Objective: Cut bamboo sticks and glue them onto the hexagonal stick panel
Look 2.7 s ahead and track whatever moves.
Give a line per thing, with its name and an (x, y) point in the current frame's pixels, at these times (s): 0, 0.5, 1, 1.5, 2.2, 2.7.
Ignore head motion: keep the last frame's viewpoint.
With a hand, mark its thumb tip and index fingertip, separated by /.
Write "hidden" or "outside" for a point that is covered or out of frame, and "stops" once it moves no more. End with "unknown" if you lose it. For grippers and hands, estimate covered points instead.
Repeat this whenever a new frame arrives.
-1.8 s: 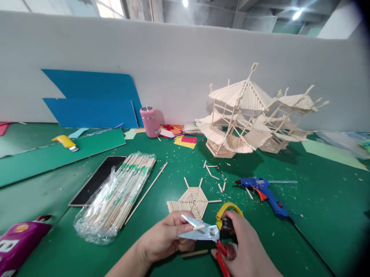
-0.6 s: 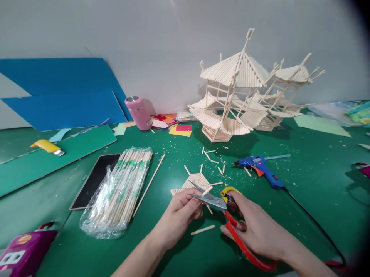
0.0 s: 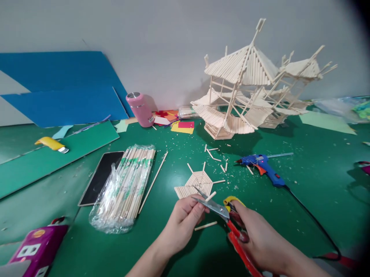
red and yellow handled scissors: (228, 215) (229, 219) (245, 191) (255, 188) stops
short bamboo stick: (208, 199) (203, 208) (206, 208) (203, 199) (211, 221) (211, 224)
left hand: (204, 203)/(208, 214) (203, 210)/(205, 224) (205, 209)/(212, 215) (207, 208)/(212, 195) (206, 221)/(209, 218) (202, 234)/(207, 237)
right hand: (231, 232)/(229, 222) (226, 229)/(228, 223) (244, 202)/(245, 189) (243, 205)/(238, 195) (221, 222)/(215, 221) (273, 178)/(279, 169)

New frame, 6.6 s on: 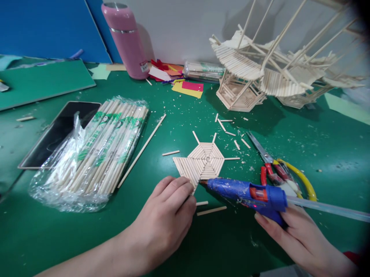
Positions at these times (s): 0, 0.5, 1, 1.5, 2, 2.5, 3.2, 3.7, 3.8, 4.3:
blue hot glue gun: (256, 197) (253, 182) (267, 170) (260, 198) (255, 196) (254, 196) (256, 195) (263, 197) (265, 198) (271, 199)
right hand: (259, 219)/(248, 202) (260, 210)/(251, 194) (273, 201)/(272, 205) (260, 224)/(254, 209) (256, 220)/(246, 203) (256, 220)/(247, 205) (256, 219)/(248, 207) (262, 224)/(255, 213) (263, 223)/(256, 214) (269, 225)/(263, 215)

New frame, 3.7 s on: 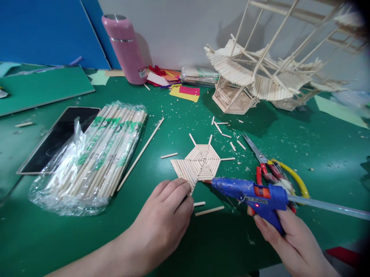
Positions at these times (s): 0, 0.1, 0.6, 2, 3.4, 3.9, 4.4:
blue hot glue gun: (258, 196) (260, 197) (266, 198) (274, 196) (260, 197) (270, 200) (280, 194)
right hand: (257, 222)/(250, 212) (258, 221)/(252, 213) (264, 223)/(258, 214) (272, 225)/(264, 213) (260, 223)/(251, 214) (270, 229)/(263, 219) (275, 221)/(271, 221)

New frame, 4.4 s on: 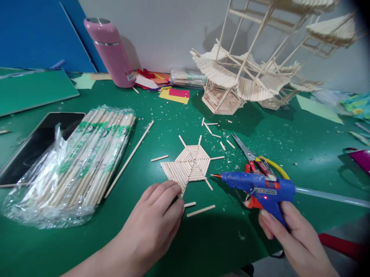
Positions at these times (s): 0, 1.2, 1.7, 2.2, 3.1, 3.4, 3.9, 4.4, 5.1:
blue hot glue gun: (265, 189) (260, 192) (300, 143) (273, 148) stops
short bamboo stick: (189, 205) (189, 205) (189, 205) (196, 205) (195, 182) (194, 182) (192, 182) (198, 181) (199, 180)
left hand: (177, 208)/(187, 205) (177, 209)/(187, 205) (179, 207)/(189, 204) (186, 211)/(193, 211) (180, 180)/(188, 180) (181, 180)/(189, 180) (182, 181)/(190, 181) (190, 186)/(191, 181) (190, 185)/(194, 185)
right hand: (262, 216)/(259, 216) (261, 219)/(257, 214) (298, 158)/(293, 162) (247, 185)/(240, 179) (208, 183)/(204, 183) (207, 183)/(201, 184) (205, 184)/(200, 183) (207, 187)/(206, 172) (211, 183)/(209, 187)

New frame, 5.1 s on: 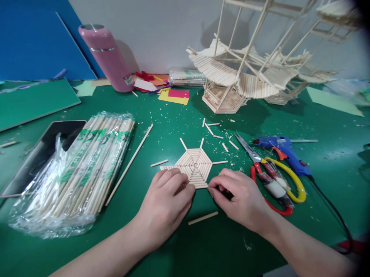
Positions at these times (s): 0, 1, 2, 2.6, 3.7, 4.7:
left hand: (190, 191)/(195, 191) (189, 192)/(196, 191) (190, 188)/(198, 182) (190, 188)/(198, 180) (172, 175)/(174, 176) (194, 225)/(194, 232)
right hand: (213, 188)/(211, 193) (215, 188)/(212, 193) (206, 190)/(203, 181) (206, 188)/(202, 182) (261, 165)/(264, 169) (214, 218)/(207, 217)

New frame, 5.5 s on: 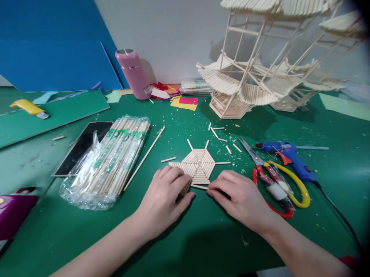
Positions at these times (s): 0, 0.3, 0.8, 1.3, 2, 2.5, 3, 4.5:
left hand: (191, 191)/(193, 185) (191, 187)/(196, 187) (192, 186)/(195, 187) (192, 187)/(195, 185) (185, 187)/(192, 184) (179, 180)/(187, 181) stops
right hand: (212, 190)/(209, 193) (211, 188)/(210, 190) (217, 189)/(213, 180) (216, 188)/(213, 187) (215, 185)/(215, 190) stops

